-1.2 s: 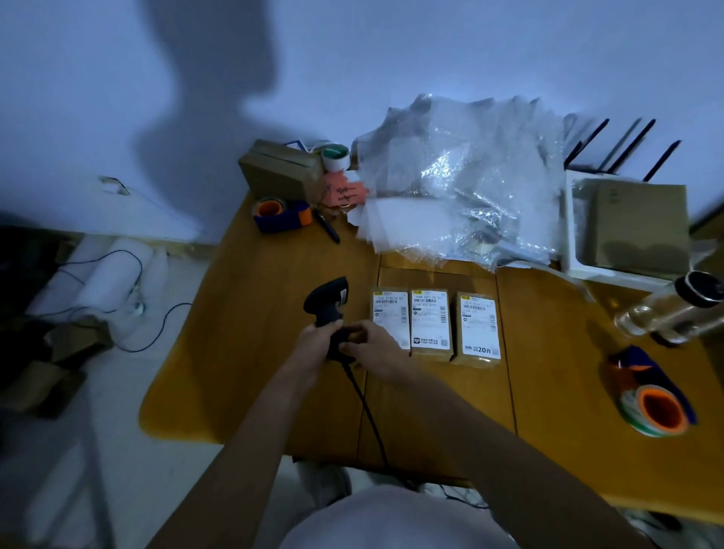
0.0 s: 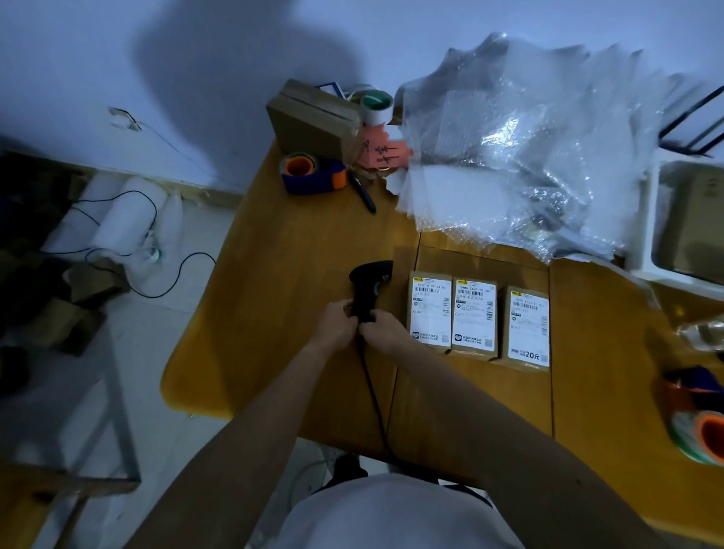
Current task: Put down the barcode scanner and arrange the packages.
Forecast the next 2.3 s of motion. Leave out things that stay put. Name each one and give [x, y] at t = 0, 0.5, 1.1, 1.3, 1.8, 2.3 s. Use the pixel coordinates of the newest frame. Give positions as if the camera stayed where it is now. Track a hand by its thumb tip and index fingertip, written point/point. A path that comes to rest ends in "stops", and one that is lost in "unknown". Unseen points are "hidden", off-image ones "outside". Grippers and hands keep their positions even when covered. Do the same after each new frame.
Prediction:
small cardboard package with white label: [431, 310] [431, 310] [431, 310] [431, 311] [439, 312] [446, 314]
small cardboard package with white label: [475, 317] [475, 317] [475, 317] [475, 317] [483, 319] [490, 320]
left hand: [354, 316]/[356, 303] [352, 308]/[346, 296] [413, 324]/[394, 309] [418, 327]/[399, 312] [423, 327]/[410, 310] [433, 340]/[409, 312]
right hand: [361, 327]/[360, 326] [364, 311]/[373, 301] [488, 316]/[483, 303] [521, 330]/[530, 311] [528, 353]/[547, 338] [534, 357]/[554, 346]

